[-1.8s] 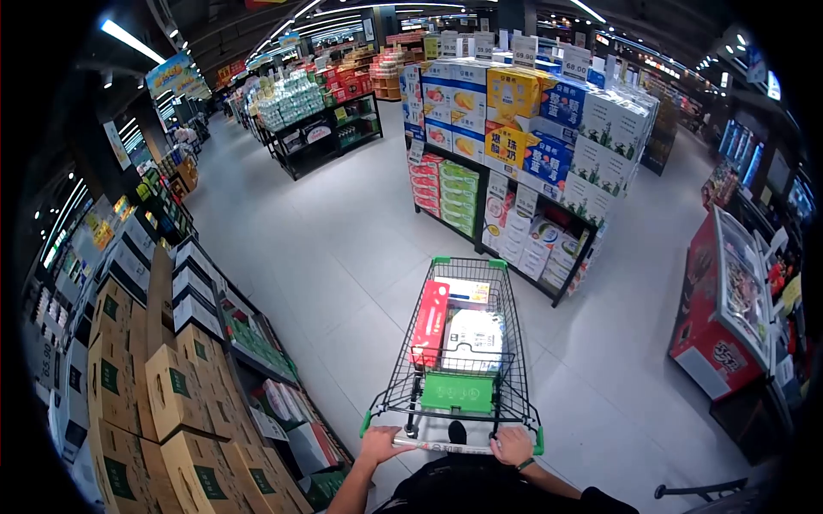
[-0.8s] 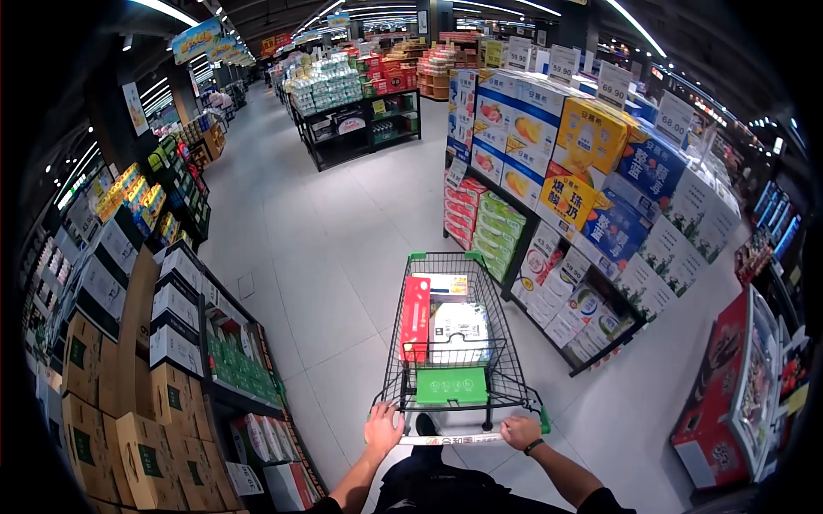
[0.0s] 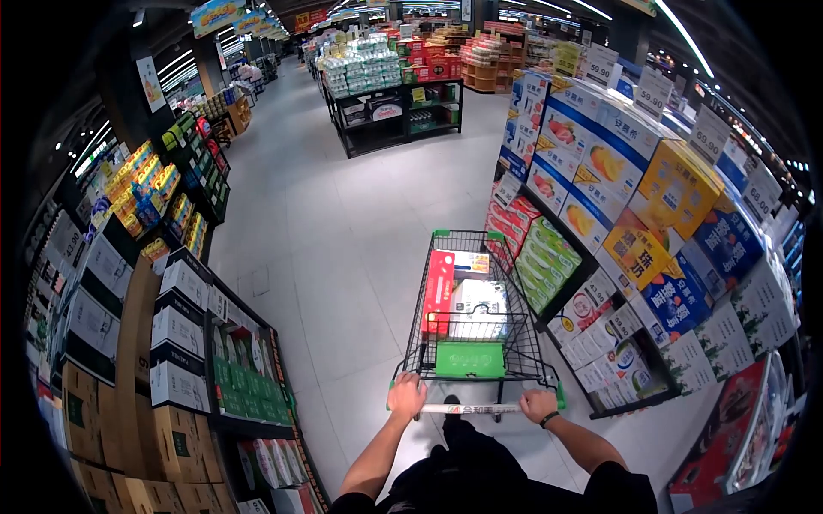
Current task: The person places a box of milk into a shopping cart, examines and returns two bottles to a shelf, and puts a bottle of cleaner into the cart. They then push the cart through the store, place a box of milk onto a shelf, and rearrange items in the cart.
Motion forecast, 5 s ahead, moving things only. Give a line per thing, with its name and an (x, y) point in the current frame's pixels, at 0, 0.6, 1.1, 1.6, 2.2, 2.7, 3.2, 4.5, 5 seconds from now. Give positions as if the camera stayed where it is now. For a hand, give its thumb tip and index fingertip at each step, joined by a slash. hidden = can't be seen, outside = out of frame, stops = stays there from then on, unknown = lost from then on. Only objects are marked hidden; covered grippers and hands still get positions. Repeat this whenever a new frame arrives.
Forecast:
wire shopping cart with green trim: (469, 319) (459, 250) (450, 215) (440, 192) (432, 174) (431, 162) (437, 153) (436, 131) (435, 132)
white milk box with green floral print: (480, 308) (467, 241) (458, 207) (447, 186) (439, 169) (439, 158) (444, 149) (443, 129) (443, 130)
left hand: (422, 385)/(418, 378) (414, 309)/(410, 305) (409, 265)/(406, 262) (402, 231)/(399, 231) (393, 204)/(392, 205) (388, 185)/(388, 185) (388, 168)/(386, 169) (400, 135)/(399, 136) (396, 130)/(395, 131)
right hand: (522, 398)/(527, 402) (507, 321)/(510, 324) (493, 272)/(497, 276) (477, 245)/(480, 250) (458, 223)/(460, 228) (441, 209)/(443, 213) (425, 192)/(427, 196) (409, 154)/(410, 158) (398, 151)/(408, 152)

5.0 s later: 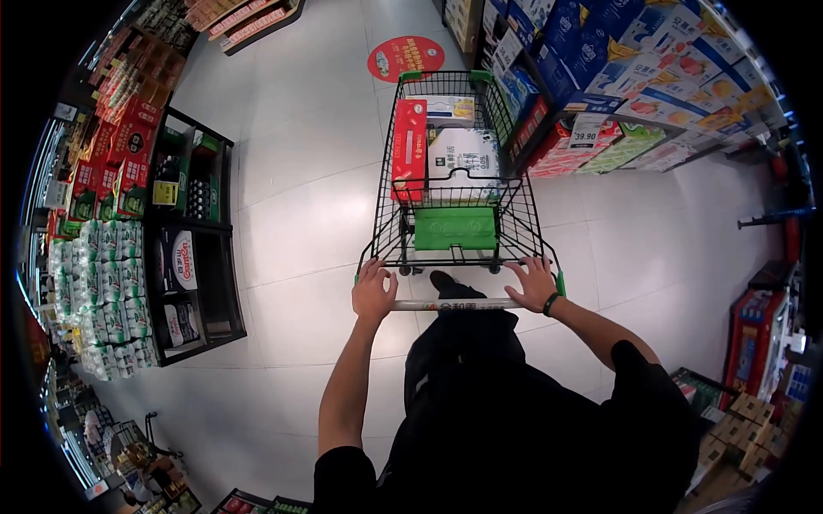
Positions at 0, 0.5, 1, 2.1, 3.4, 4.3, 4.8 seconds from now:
wire shopping cart with green trim: (453, 180) (417, 218) (405, 282) (541, 323) (684, 269) (723, 242) (736, 226)
white milk box with green floral print: (463, 161) (428, 203) (419, 270) (561, 319) (692, 270) (728, 244) (741, 227)
left hand: (391, 274)/(388, 278) (349, 296)/(346, 296) (322, 336)/(318, 335) (426, 348)/(418, 338) (636, 263)/(622, 253) (695, 232)/(684, 225) (713, 218)/(704, 212)
right hand: (507, 291)/(508, 265) (458, 325)/(469, 307) (413, 391)/(424, 381) (492, 419)/(501, 414) (651, 339)/(649, 341) (703, 298)/(700, 299) (726, 274)/(724, 276)

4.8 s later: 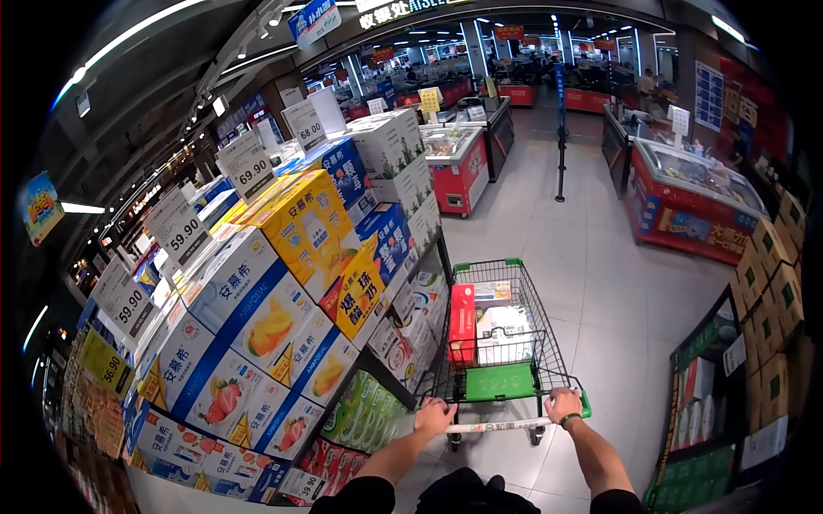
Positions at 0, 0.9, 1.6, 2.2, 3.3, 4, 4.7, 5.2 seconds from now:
wire shopping cart with green trim: (498, 344) (499, 272) (503, 236) (495, 220) (461, 203) (440, 210) (430, 217) (431, 221)
white milk box with green floral print: (504, 333) (501, 244) (508, 203) (494, 186) (462, 168) (437, 172) (421, 179) (420, 186)
left hand: (456, 407)/(445, 414) (478, 300)/(471, 309) (498, 251)/(495, 258) (510, 226)/(507, 231) (495, 193)/(493, 198) (465, 194)/(461, 198) (447, 198)/(446, 200) (461, 181)/(459, 183)
right hand: (549, 401)/(552, 401) (552, 288)/(554, 289) (558, 227)/(561, 229) (551, 197)/(554, 199) (507, 162)/(510, 164) (479, 168)/(483, 169) (476, 166)/(465, 174) (449, 164)/(449, 166)

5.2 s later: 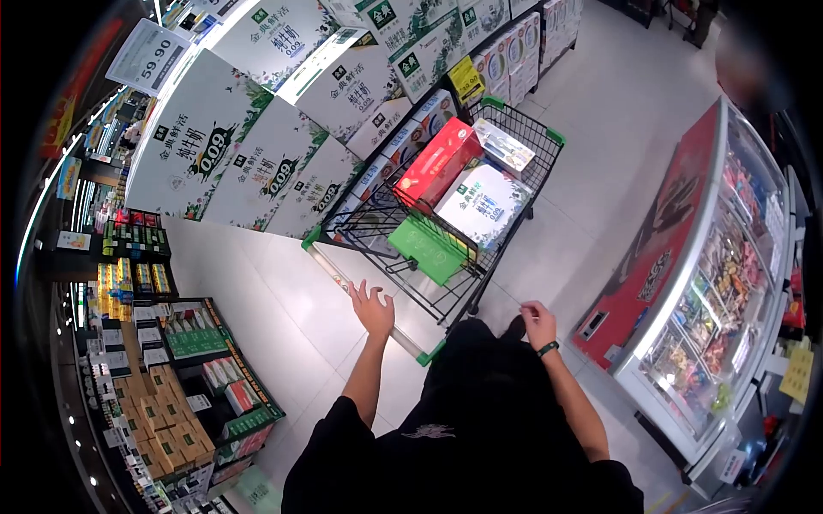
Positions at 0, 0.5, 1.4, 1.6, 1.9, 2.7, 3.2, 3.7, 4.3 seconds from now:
wire shopping cart with green trim: (450, 218) (446, 222) (447, 208) (445, 190) stops
white milk box with green floral print: (484, 204) (479, 197) (477, 204) (482, 209) (483, 212) (484, 214) (485, 214) (480, 205) (496, 180)
left hand: (386, 298)/(380, 290) (376, 289)/(375, 287) (377, 280)/(375, 279) (413, 259)/(408, 256) (473, 238)/(472, 235) (477, 235)/(473, 245) (464, 241)/(472, 245) (465, 223)/(471, 246) (477, 198)/(473, 217)
right hand: (525, 309)/(523, 304) (517, 305)/(515, 297) (503, 190)/(511, 178) (507, 201)/(515, 188) (508, 202)/(512, 192) (506, 197)/(513, 196) (500, 186)/(510, 189) (499, 190)/(506, 178) (511, 155)/(519, 152)

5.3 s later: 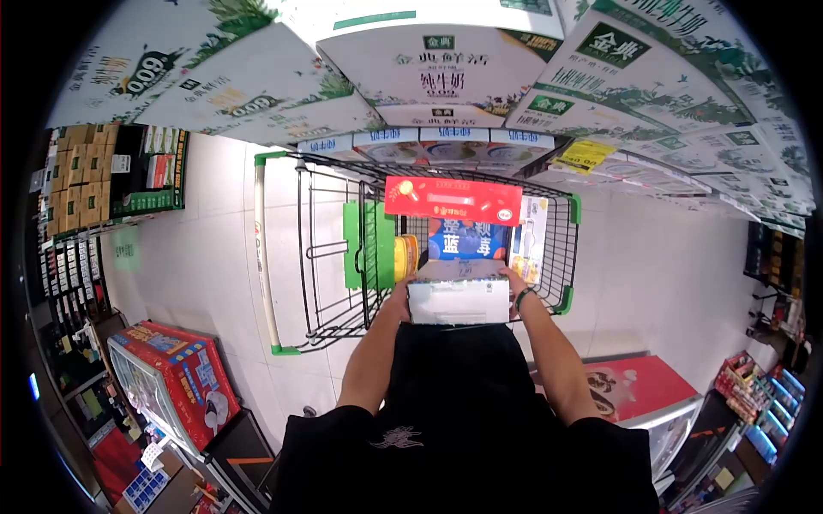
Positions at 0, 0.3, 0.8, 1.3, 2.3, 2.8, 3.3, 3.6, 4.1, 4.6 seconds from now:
white milk box with green floral print: (460, 292) (456, 282) (488, 300) (498, 298) outside outside hidden outside hidden outside
left hand: (415, 274)/(431, 282) (408, 272)/(423, 276) (411, 332)/(419, 305) (352, 392)/(351, 259) (233, 75)/(154, 22) unknown
right hand: (496, 269)/(497, 277) (501, 276)/(496, 277) (561, 331)/(566, 298) (595, 498)/(709, 454) (602, 53)/(617, 26) unknown

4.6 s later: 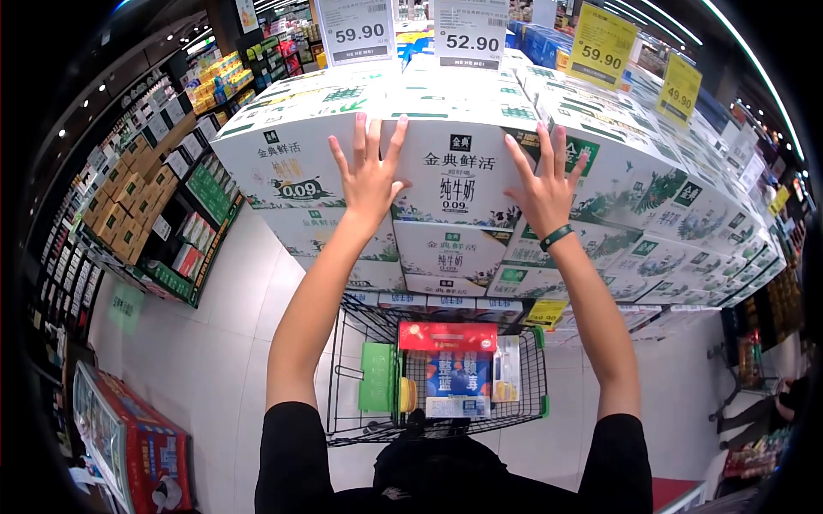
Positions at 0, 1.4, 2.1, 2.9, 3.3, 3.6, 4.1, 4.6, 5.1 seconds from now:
wire shopping cart with green trim: (431, 373) (432, 379) (425, 382) (420, 384) (411, 395) (405, 408) (375, 427) (337, 439) (305, 434)
white milk box with green floral print: (457, 167) (457, 184) stops
left hand: (407, 187)/(407, 122) outside unknown
right hand: (511, 193)/(506, 143) (521, 430)/(526, 414) (510, 452)/(514, 433) (475, 452)/(501, 435) (457, 456)/(487, 440) (447, 456)/(476, 445) (424, 458)/(437, 444) (412, 448)/(412, 438) (384, 486)/(383, 478)

